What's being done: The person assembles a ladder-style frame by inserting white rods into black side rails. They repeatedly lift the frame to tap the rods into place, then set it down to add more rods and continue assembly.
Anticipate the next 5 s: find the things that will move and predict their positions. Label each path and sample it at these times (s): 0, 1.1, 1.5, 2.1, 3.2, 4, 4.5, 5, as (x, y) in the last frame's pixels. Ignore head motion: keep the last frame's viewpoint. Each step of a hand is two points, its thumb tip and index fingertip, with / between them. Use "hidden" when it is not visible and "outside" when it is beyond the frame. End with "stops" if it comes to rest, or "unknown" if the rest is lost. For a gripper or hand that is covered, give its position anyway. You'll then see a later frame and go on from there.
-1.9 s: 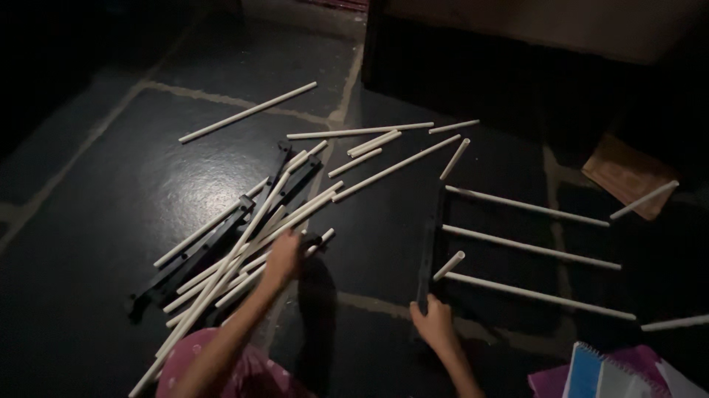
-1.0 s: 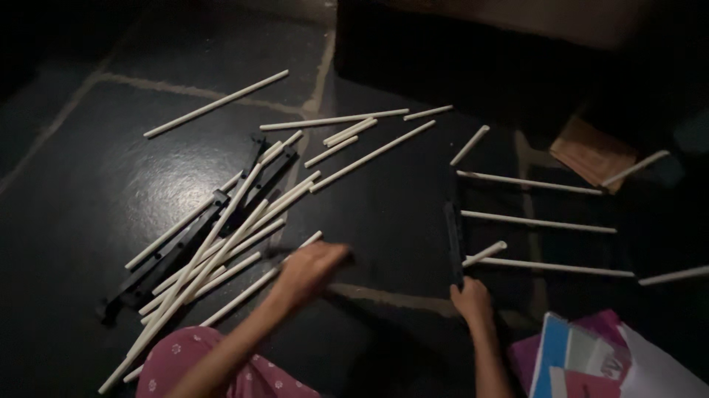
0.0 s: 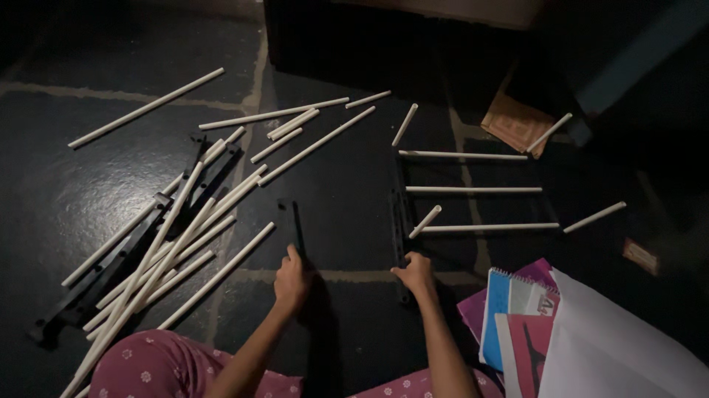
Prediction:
black side rail: (298, 243) (270, 250) (269, 265) (269, 265) (248, 251) (242, 253) (239, 250) (236, 254)
black side rail: (399, 243) (406, 240) (419, 243) (406, 239) stops
long white rod: (181, 311) (181, 311) (178, 312) (277, 200) (379, 253) (365, 251) stops
left hand: (312, 271)/(290, 247) (268, 261)/(254, 267) (206, 288)/(203, 280) (290, 219)/(288, 214) (243, 287)/(233, 279) (232, 302)/(227, 293) (218, 292)/(216, 286) (242, 245)/(250, 219)
right hand: (393, 271)/(406, 260) (411, 267)/(419, 262) (422, 267)/(432, 261) (329, 271)/(333, 254) (373, 261)/(372, 249) (362, 257)/(360, 246) stops

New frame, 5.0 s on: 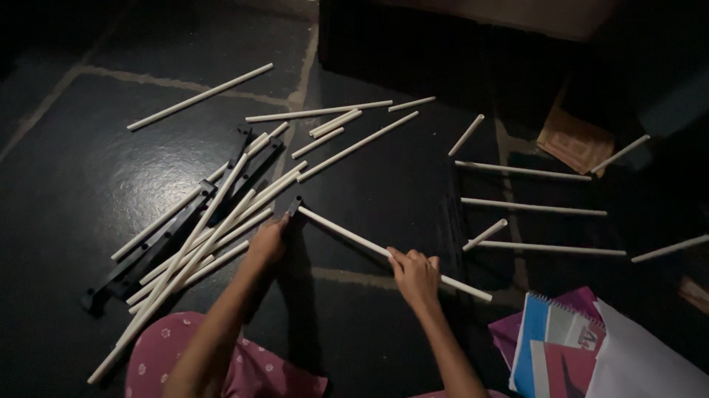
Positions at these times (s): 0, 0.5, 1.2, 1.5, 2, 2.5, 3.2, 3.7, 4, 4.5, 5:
black side rail: (274, 245) (271, 247) (272, 250) (273, 261) (268, 264) (268, 264) (270, 248) (250, 246) stops
long white rod: (394, 254) (396, 241) (392, 236) (392, 246) (390, 249) (391, 251) (389, 248) (349, 213) stops
long white rod: (174, 284) (174, 284) (174, 284) (174, 284) (165, 294) (271, 184) (444, 273) (369, 271) (357, 268) (357, 261) (345, 253)
left hand: (279, 237)/(288, 213) (276, 244)/(287, 218) (279, 243)/(289, 216) (277, 239)/(282, 216) (223, 235)/(219, 231) (289, 185)/(302, 178) (265, 271)/(254, 262) (253, 271)/(241, 266) (253, 271)/(240, 251) stops
right hand: (392, 261)/(391, 251) (395, 249)/(390, 239) (388, 238)/(387, 235) (388, 256)/(390, 238) (392, 256)/(396, 242) (369, 252)/(369, 247) (397, 254)/(388, 255) (336, 257)/(326, 257) (329, 257)/(319, 259) (325, 253)/(316, 255) (321, 248)/(312, 251)

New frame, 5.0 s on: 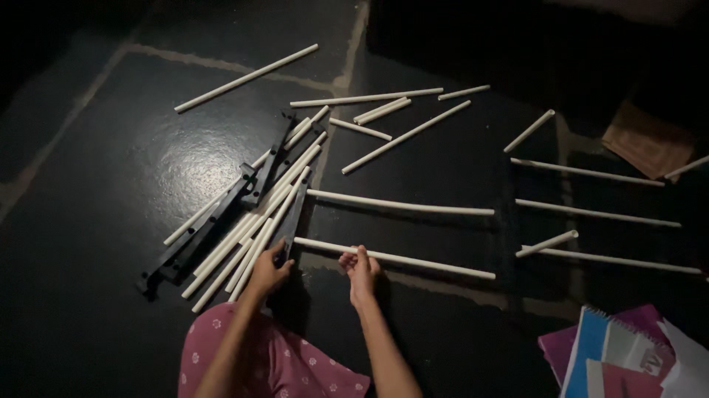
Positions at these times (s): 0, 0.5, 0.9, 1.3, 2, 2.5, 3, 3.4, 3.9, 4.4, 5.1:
black side rail: (287, 237) (297, 246) (297, 246) (297, 246) (297, 246) (297, 246) (296, 233) (302, 207) (306, 213) (306, 223) (291, 224)
long white rod: (401, 206) (401, 206) (401, 206) (401, 206) (401, 206) (401, 206) (401, 206) (387, 152) (388, 162) (410, 193) (394, 199)
long white rod: (394, 258) (402, 260) (402, 260) (402, 260) (402, 260) (402, 260) (402, 260) (397, 196) (397, 204) (406, 239) (395, 246)
long white rod: (268, 233) (268, 233) (268, 233) (268, 233) (291, 176) (433, 292) (418, 280) (436, 292) (439, 278) (410, 285) (385, 283)
short white rod: (248, 253) (260, 248) (257, 209) (283, 201) (274, 215) (268, 226) stops
left hand: (291, 263)/(282, 241) (260, 257)/(256, 253) (254, 223)/(248, 228) (280, 208)/(280, 191) (290, 205)/(287, 194) (402, 267)/(399, 260) (296, 271)/(285, 274) (311, 243)/(305, 249) (314, 248)/(305, 257) (303, 262)/(294, 271) (290, 263)/(281, 265)
right hand: (362, 247)/(352, 249) (369, 276)/(372, 265) (369, 286)/(371, 275) (370, 287)/(368, 278) (367, 288)/(362, 281) (380, 282)/(368, 279) (368, 281)/(357, 284) (376, 270)/(368, 269) (372, 263)/(365, 264) (356, 276)/(348, 275) (393, 289)/(394, 292)

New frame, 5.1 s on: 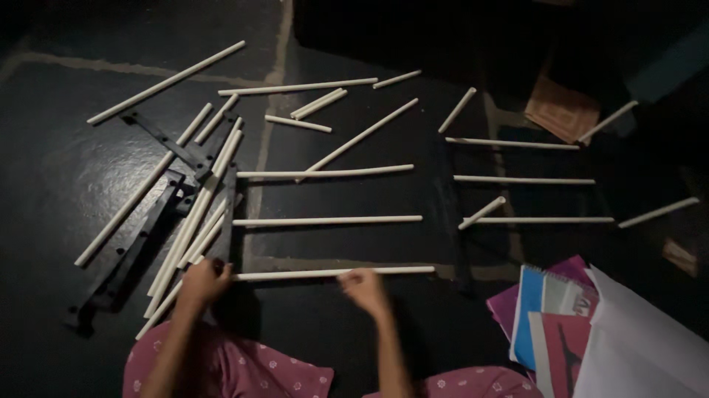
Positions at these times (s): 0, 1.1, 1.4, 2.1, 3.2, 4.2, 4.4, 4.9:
black side rail: (226, 224) (216, 237) stops
black side rail: (455, 230) (414, 233) stops
long white rod: (333, 273) (300, 290) (310, 285) (312, 282) (311, 286) stops
left hand: (231, 267)/(221, 270) (316, 303)/(327, 281) (323, 295)/(332, 276) (329, 291)/(337, 273) (333, 292)/(343, 278) (335, 292)/(349, 279) stops
right hand: (342, 278)/(343, 280) (424, 272)/(427, 264) (430, 274)/(431, 266) (427, 277)/(429, 268) (425, 278)/(428, 269) (426, 274)/(429, 267) stops

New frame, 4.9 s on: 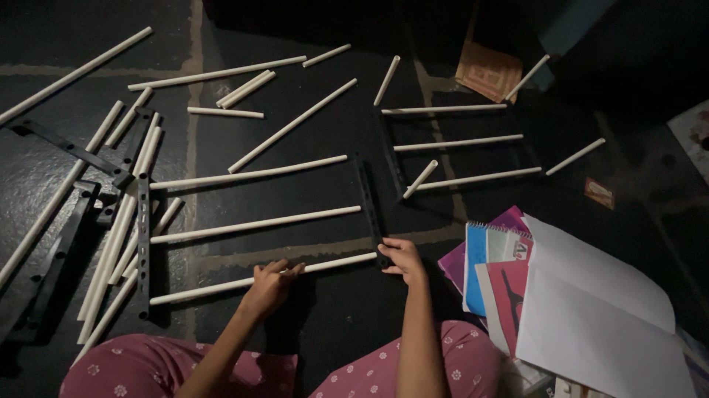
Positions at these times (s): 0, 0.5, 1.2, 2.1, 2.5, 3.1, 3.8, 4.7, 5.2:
long white rod: (248, 175) (248, 175) (248, 175) (249, 176) (253, 166) (250, 167) (247, 161) (246, 144) (246, 144)
long white rod: (255, 224) (255, 224) (251, 229) (253, 241) stops
left hand: (292, 282)/(303, 265) (288, 283)/(303, 266) (309, 238)/(310, 221) (296, 182)/(304, 170) (297, 181)/(314, 169) (297, 185)/(315, 174) (297, 187)/(315, 173) (320, 239)/(327, 219) (323, 232)/(327, 217)
right hand: (379, 245)/(381, 239) (378, 247)/(381, 240) (364, 236)/(383, 227) (369, 221)/(377, 212) (367, 219)/(376, 211) (371, 221)/(377, 211) (369, 223)/(375, 211) (365, 219)/(365, 209) (363, 224)/(365, 213)

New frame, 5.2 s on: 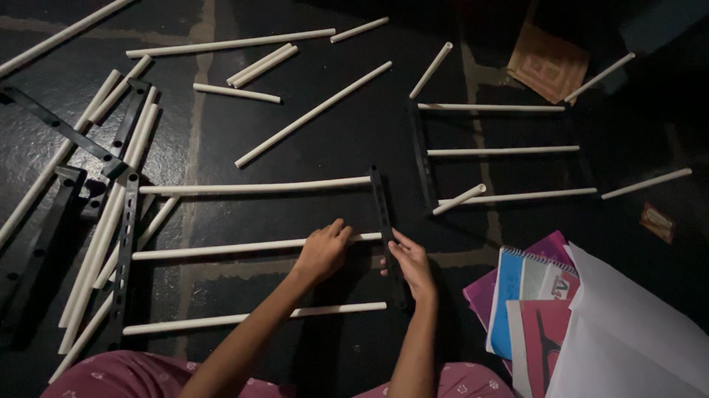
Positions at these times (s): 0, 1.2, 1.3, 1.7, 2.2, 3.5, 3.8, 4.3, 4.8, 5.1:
black side rail: (389, 235) (397, 225) (397, 225) (394, 224) (394, 226) (389, 226) (388, 223) (386, 222) stops
long white rod: (257, 247) (268, 228) (269, 229) (264, 230) (264, 229) (259, 228) stops
long white rod: (255, 318) (255, 318) (255, 318) (255, 318) (255, 318) (255, 318) (262, 299) stops
left hand: (342, 246)/(348, 229) (352, 228)/(360, 212) (352, 229)/(360, 213) (349, 234)/(355, 218) (351, 232)/(356, 215) (350, 230)/(360, 218) (357, 293)/(356, 268) (344, 300)/(358, 278) (348, 297)/(355, 281) (349, 296)/(358, 281)
right hand: (390, 243)/(391, 228) (401, 232)/(398, 219) (401, 232)/(399, 218) (399, 232)/(397, 219) (397, 234)/(396, 220) (388, 233)/(390, 219) (382, 237)/(389, 218) (383, 250)/(392, 226) stops

